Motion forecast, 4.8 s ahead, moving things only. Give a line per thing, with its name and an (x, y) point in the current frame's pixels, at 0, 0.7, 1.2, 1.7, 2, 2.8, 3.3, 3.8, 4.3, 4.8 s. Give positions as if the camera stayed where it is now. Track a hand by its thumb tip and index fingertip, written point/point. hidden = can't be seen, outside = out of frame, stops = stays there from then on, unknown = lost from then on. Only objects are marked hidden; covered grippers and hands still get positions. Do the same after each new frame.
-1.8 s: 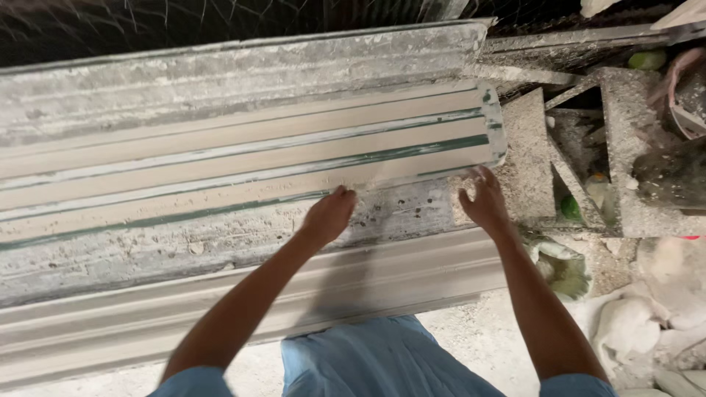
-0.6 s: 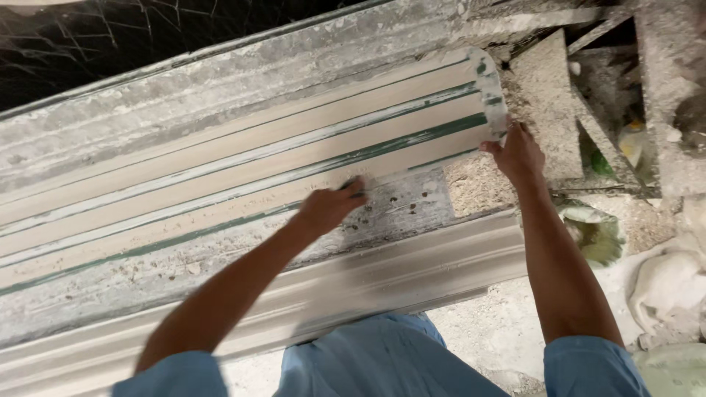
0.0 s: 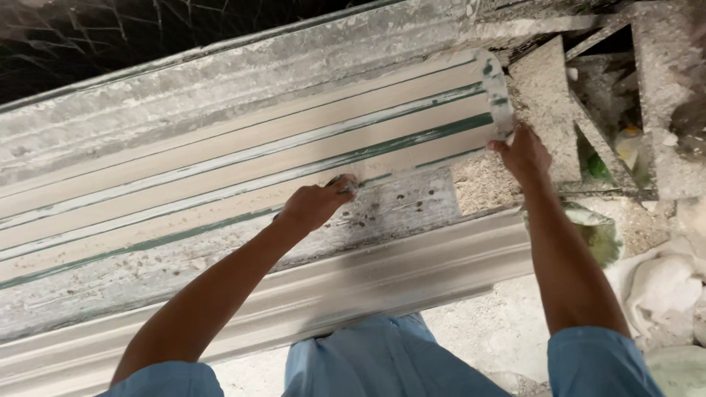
putty knife with purple and yellow handle: (327, 192) (385, 178) (378, 174) (372, 189) (363, 215) (410, 187) (454, 176) (377, 188) (389, 195) (460, 163)
left hand: (324, 205)/(350, 198) (385, 191)/(406, 185) (375, 188)/(397, 182) (382, 195)/(404, 184) (372, 221)/(379, 199) (424, 191)/(423, 187) (466, 181)/(462, 170) (374, 202)/(403, 189) (382, 204)/(409, 196) (458, 180)/(474, 170)
right hand: (489, 143)/(516, 123) (487, 143)/(507, 138) (486, 138)/(507, 130) (489, 138)/(511, 119) (485, 140)/(509, 108) (522, 146)/(521, 133) (522, 172)/(521, 176) (516, 143)/(498, 143) (535, 147)/(508, 147) (537, 153)/(514, 156)

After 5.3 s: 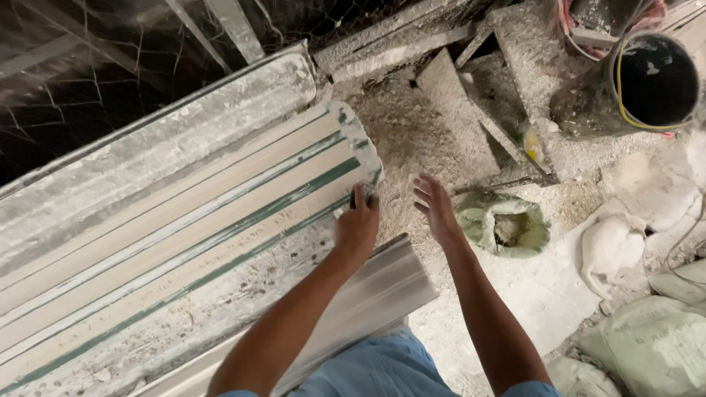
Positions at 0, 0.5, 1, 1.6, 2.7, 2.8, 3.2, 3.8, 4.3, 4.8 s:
putty knife with purple and yellow handle: (357, 206) (368, 188) (364, 199) (383, 177) (374, 145) (362, 135) (381, 181) (373, 172) (361, 134) (326, 115)
left hand: (370, 202)/(371, 184) (383, 200)/(374, 182) (381, 209)/(370, 191) (393, 173)/(382, 155) (381, 136)/(374, 125) (374, 136)/(368, 127) (394, 181)/(384, 164) (387, 168)/(380, 158) (370, 134)/(361, 130) (340, 121)/(330, 117)
right hand: (431, 172)/(421, 169) (413, 174)/(400, 171) (414, 187)/(405, 182) (395, 158)/(382, 161) (391, 170)/(386, 172) (392, 177)/(385, 177) (416, 172)/(417, 162) (413, 164)/(397, 169) (424, 165)/(404, 173) (425, 177)/(414, 173)

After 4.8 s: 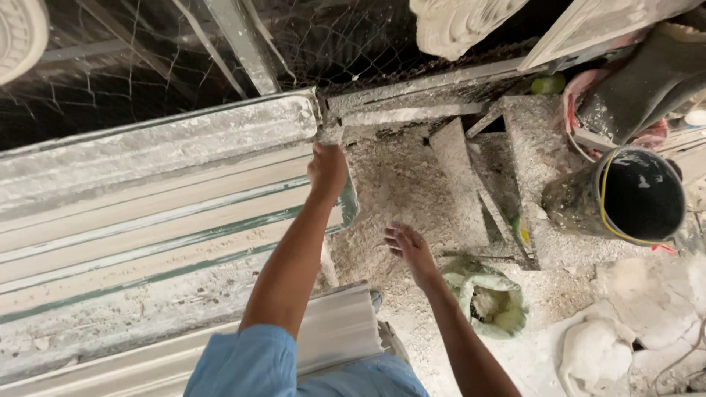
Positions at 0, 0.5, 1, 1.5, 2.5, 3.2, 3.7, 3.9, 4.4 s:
putty knife with purple and yellow handle: (328, 150) (374, 192) (394, 238) (389, 217) (355, 158) (327, 302) outside outside outside
left hand: (338, 159)/(331, 152) (379, 185)/(382, 174) (293, 187)/(285, 171) (292, 187)/(283, 173) (291, 193)/(283, 179) (307, 338)/(285, 313) outside outside outside
right hand: (400, 234)/(393, 226) (403, 224)/(391, 218) (395, 249)/(390, 240) (390, 226)/(389, 224) (345, 160)/(357, 171) (329, 307)/(330, 317) outside outside outside

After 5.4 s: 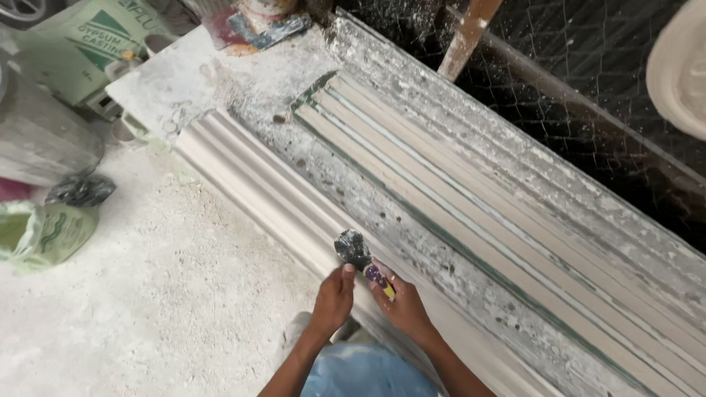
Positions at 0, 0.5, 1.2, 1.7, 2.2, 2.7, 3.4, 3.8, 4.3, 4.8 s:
putty knife with purple and yellow handle: (367, 266) (356, 151) (364, 147) (354, 136) (346, 131) (345, 138) (326, 121) (342, 130) (347, 132) (346, 125)
left hand: (350, 269)/(350, 267) (351, 152)/(353, 129) (357, 152)/(358, 128) (354, 151)/(351, 127) (345, 138)/(346, 115) (339, 141)/(347, 122) (316, 122)/(339, 133) (332, 129)/(350, 145) (335, 135)/(350, 152) (337, 128)/(354, 145)
right hand: (373, 286)/(376, 262) (354, 154)/(361, 148) (360, 149)/(367, 144) (349, 135)/(357, 129) (343, 135)/(352, 131) (342, 145)/(355, 142) (407, 216)/(435, 211) (403, 224)/(432, 219) (401, 225)/(431, 221) (398, 226)/(430, 223)

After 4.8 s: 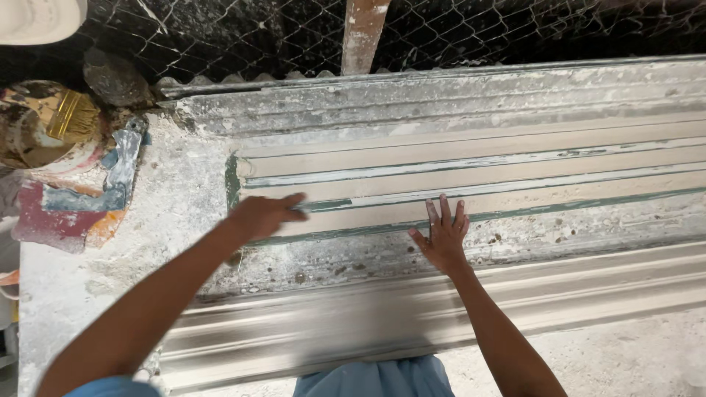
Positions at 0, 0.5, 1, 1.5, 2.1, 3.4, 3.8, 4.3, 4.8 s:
putty knife with purple and yellow handle: (282, 211) (323, 208) (338, 208) (357, 201) (344, 202) (414, 191) (389, 201) (422, 201) (437, 202)
left hand: (278, 222)/(309, 218) (326, 216)/(346, 221) (338, 217)/(356, 220) (351, 208)/(372, 213) (348, 210)/(363, 214) (412, 201)/(429, 204) (381, 208)/(416, 203) (415, 209)/(440, 205) (432, 211)/(456, 207)
right hand: (410, 233)/(427, 203) (408, 233)/(426, 203) (408, 232)/(427, 202) (407, 232)/(425, 203) (440, 220)/(467, 190) (443, 220)/(467, 190) (517, 211)/(537, 183) (518, 205)/(532, 179) (515, 216)/(531, 180)

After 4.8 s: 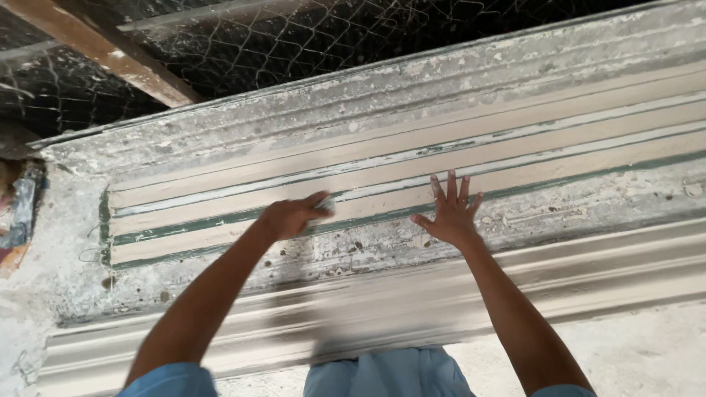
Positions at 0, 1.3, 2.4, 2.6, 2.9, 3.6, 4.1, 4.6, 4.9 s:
putty knife with purple and yellow handle: (310, 210) (330, 197) (376, 190) (353, 222) (378, 229) (371, 200) (407, 197) (431, 190) (453, 187)
left hand: (304, 218)/(333, 212) (325, 210)/(356, 206) (382, 199)/(396, 198) (356, 233)/(368, 222) (384, 232)/(382, 230) (361, 210)/(391, 206) (395, 207)/(425, 204) (428, 199)/(453, 197) (453, 195)/(470, 195)
right hand: (411, 216)/(434, 175) (409, 218)/(433, 179) (424, 217)/(454, 179) (438, 224)/(464, 187) (471, 226)/(467, 187) (507, 205)/(513, 181) (529, 205)/(534, 182) stops

